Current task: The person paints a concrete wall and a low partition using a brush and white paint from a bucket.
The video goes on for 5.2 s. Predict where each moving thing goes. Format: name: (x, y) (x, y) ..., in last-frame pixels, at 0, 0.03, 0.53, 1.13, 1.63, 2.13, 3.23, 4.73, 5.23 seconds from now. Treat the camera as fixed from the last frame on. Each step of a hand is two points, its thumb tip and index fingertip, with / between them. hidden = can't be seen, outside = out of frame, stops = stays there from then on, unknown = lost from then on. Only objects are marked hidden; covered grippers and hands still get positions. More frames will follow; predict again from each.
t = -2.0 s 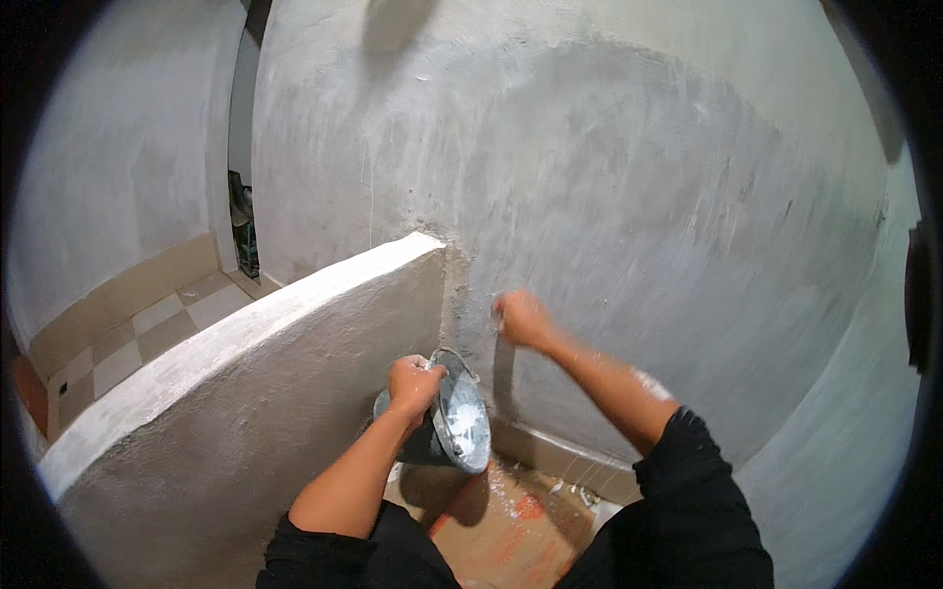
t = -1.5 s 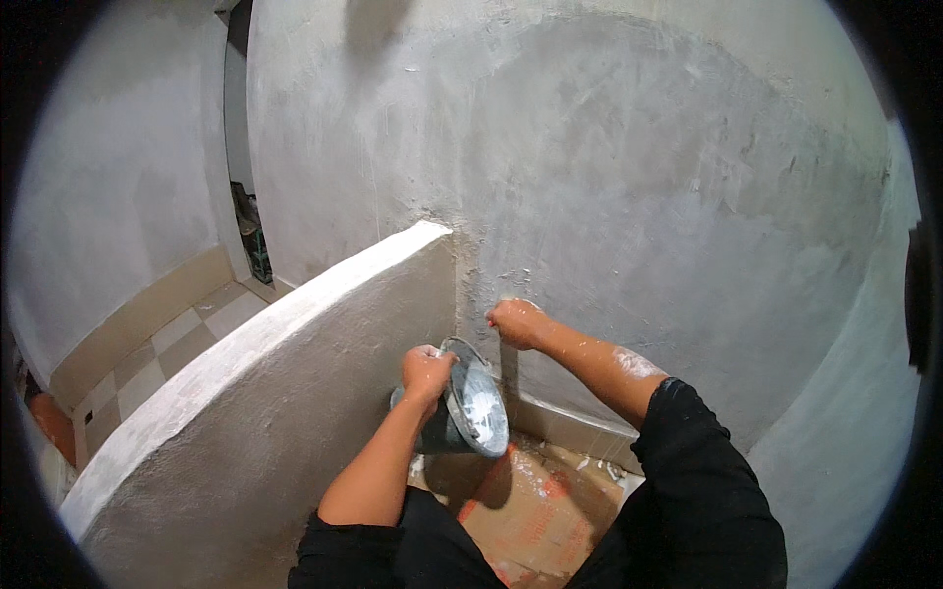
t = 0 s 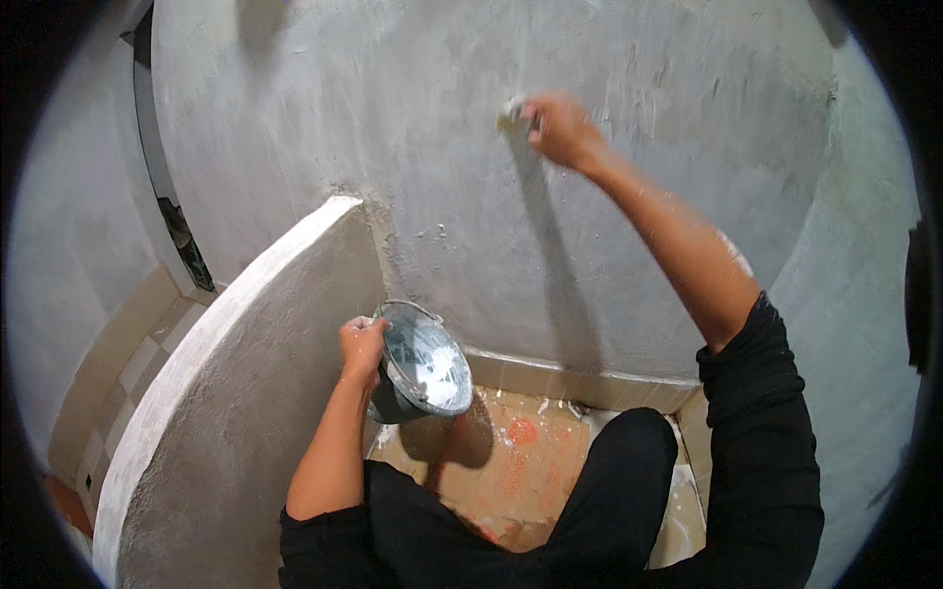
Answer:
dark plastic bucket of white paint: (418, 362) (417, 363) (420, 359) (419, 360) (420, 357) (455, 242) (475, 228) stops
paintbrush with red-tipped wooden handle: (517, 110) (524, 93) (552, 140) (520, 282) (568, 126) (604, 155) (514, 201) (534, 181) (535, 170)
left hand: (384, 324)/(378, 334) (384, 324)/(378, 333) (385, 322)/(380, 332) (391, 322)/(386, 332) (387, 320)/(381, 325) (373, 186)/(377, 189) (393, 188)/(392, 189) (385, 184)/(385, 186) (393, 190)/(391, 188)
right hand: (530, 134)/(522, 131) (535, 122)/(527, 120) (569, 156)/(563, 148) (539, 287)/(529, 286) (584, 145)/(575, 123) (622, 166)/(627, 144) (527, 219)/(516, 203) (551, 172)/(546, 174) (548, 166)/(544, 164)

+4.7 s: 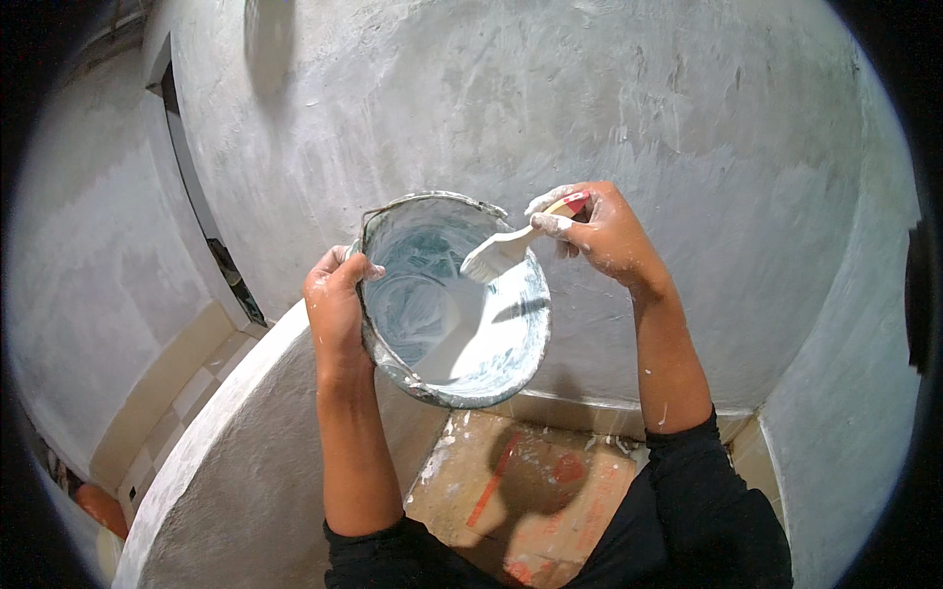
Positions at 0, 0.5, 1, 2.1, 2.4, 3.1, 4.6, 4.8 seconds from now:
dark plastic bucket of white paint: (454, 300) (456, 302) (453, 302) (449, 301) (444, 301) (358, 288) (230, 266) (207, 291)
paintbrush with red-tipped wooden handle: (523, 237) (525, 223) (510, 242) (503, 276) (492, 264) (499, 301) (549, 265) (524, 251)
left hand: (364, 263)/(363, 266) (373, 267)/(370, 266) (373, 268)/(372, 261) (378, 268)/(368, 270) (372, 270)/(361, 270) (299, 363)/(279, 355) (125, 269)/(122, 256) (111, 285)/(111, 273)
right hand: (540, 226)/(539, 226) (537, 218)/(536, 214) (528, 228)/(528, 226) (525, 268)/(519, 265) (517, 261)/(511, 257) (549, 263)/(541, 268) (562, 264)/(552, 265) (541, 259)/(536, 261)

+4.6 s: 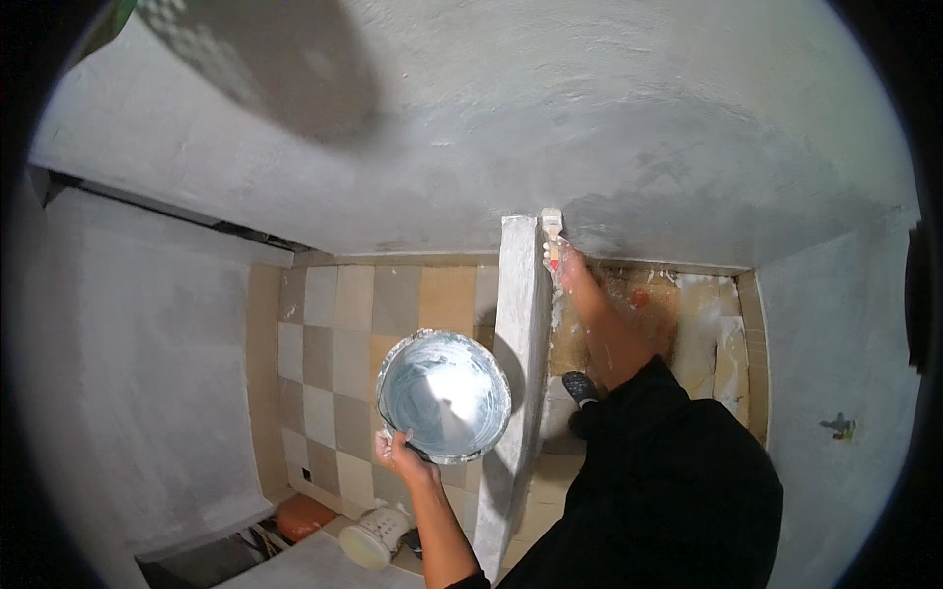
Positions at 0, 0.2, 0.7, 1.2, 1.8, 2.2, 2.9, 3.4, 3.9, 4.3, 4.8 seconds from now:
dark plastic bucket of white paint: (443, 396) (439, 406) (439, 401) (457, 378) (455, 378) (443, 391) (430, 383) (428, 383) (420, 369) (416, 365) (414, 364)
paintbrush with red-tipped wooden handle: (553, 239) (535, 246) (528, 254) (582, 259) (563, 274) (564, 290) (496, 278) (484, 274) (509, 279) (523, 279) (512, 275)
left hand: (408, 430)/(399, 428) (403, 436)/(395, 433) (397, 439)/(389, 434) (403, 434)/(394, 429) (406, 417)/(397, 416) (400, 416)/(391, 408) (394, 396)/(389, 384) (390, 391)/(386, 381) (389, 377)/(382, 371) stops
right hand: (561, 239)/(554, 236) (547, 256)/(544, 249) (525, 271)/(525, 265) (549, 278)/(545, 279) (552, 287)/(548, 285) (550, 293)/(549, 289) (508, 299)/(506, 291) (501, 301)/(497, 291) (513, 297)/(510, 291) (526, 294)/(522, 288) (520, 291)/(515, 291)

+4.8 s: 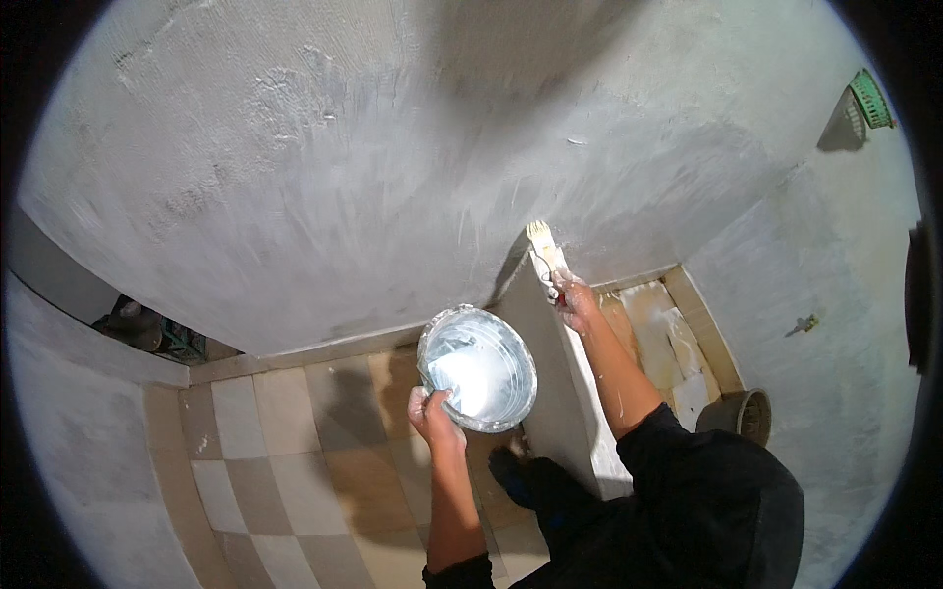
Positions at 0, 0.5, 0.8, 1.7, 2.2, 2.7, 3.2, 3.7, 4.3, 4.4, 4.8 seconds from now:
dark plastic bucket of white paint: (477, 368) (476, 369) (488, 363) (483, 359) (490, 333) (485, 335) (471, 339) (460, 357) (455, 364) stops
paintbrush with red-tipped wooden handle: (548, 258) (540, 248) (567, 267) (522, 289) (531, 293) (530, 293) (537, 295) (554, 288) (528, 278) stops
left hand: (449, 391)/(437, 397) (441, 392)/(432, 395) (448, 393)/(435, 391) (437, 375)/(426, 369) (436, 331)/(429, 324) (426, 325)/(427, 316) (419, 340)/(415, 334) (415, 364)/(406, 364) (416, 379)/(409, 371) stops
right hand: (559, 271)/(553, 272) (548, 271)/(543, 264) (564, 286)/(560, 281) (526, 314)/(521, 303) (522, 322)/(521, 310) (531, 321)/(537, 311) (539, 310)/(535, 305) (555, 295)/(551, 295) (540, 298)/(534, 295) (549, 294)/(544, 291) (533, 296)/(534, 288)

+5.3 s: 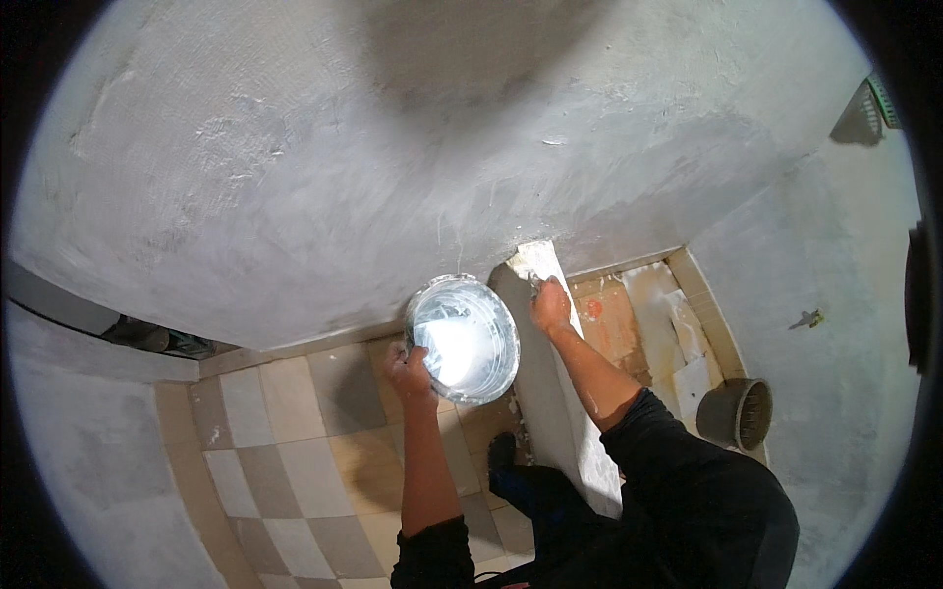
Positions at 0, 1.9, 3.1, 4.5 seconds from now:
paintbrush with red-tipped wooden handle: (528, 272) (570, 251) (556, 269) (542, 274)
right hand: (538, 295)/(541, 285) (568, 278)/(573, 268) (556, 297)/(560, 286) (547, 297)/(549, 287)

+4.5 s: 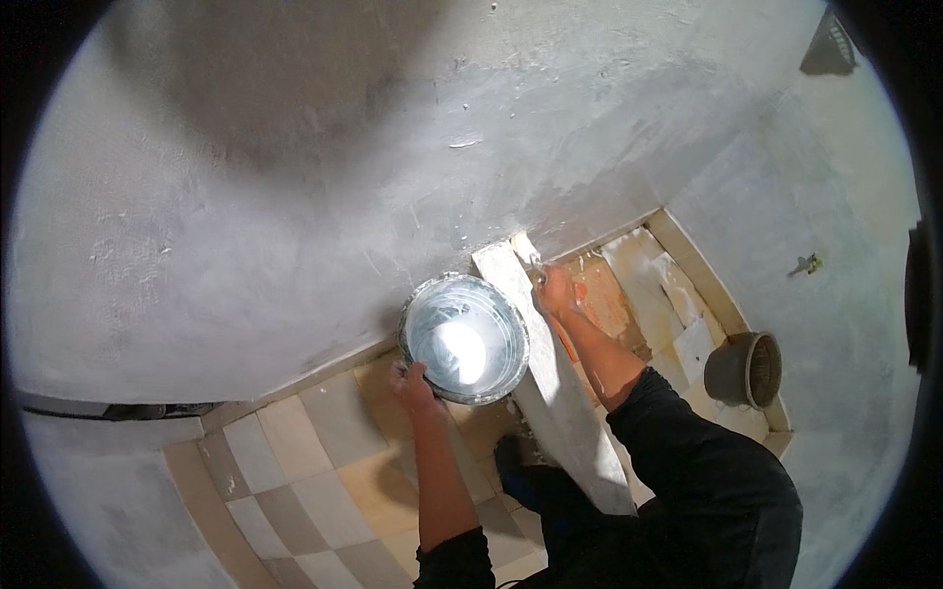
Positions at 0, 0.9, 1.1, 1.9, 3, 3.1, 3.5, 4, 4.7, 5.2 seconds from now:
dark plastic bucket of white paint: (464, 339) (466, 302) (477, 299) (469, 297) (414, 244) (416, 255) (438, 276) (448, 292) (441, 299) (439, 304)
paintbrush with red-tipped wooden handle: (532, 258) (519, 315) (505, 322) (480, 330) (417, 322) (424, 338) (451, 362) (437, 347) (446, 373) (504, 380)
left hand: (420, 362)/(411, 358) (415, 294)/(414, 281) (433, 284)/(437, 270) (464, 253)/(466, 241) (436, 203)/(439, 192) (436, 216)/(440, 203) (441, 238)/(445, 224) (443, 252)/(444, 239) (422, 259)/(420, 247) (399, 265)/(396, 255)
right hand: (541, 280)/(540, 270) (517, 352)/(530, 335) (499, 359)/(514, 343) (449, 349)/(473, 354) (390, 331)/(408, 336) (392, 349)/(411, 351) (420, 381)/(442, 389) (413, 374)/(432, 376) (436, 397)/(457, 400) (504, 394)/(517, 390)

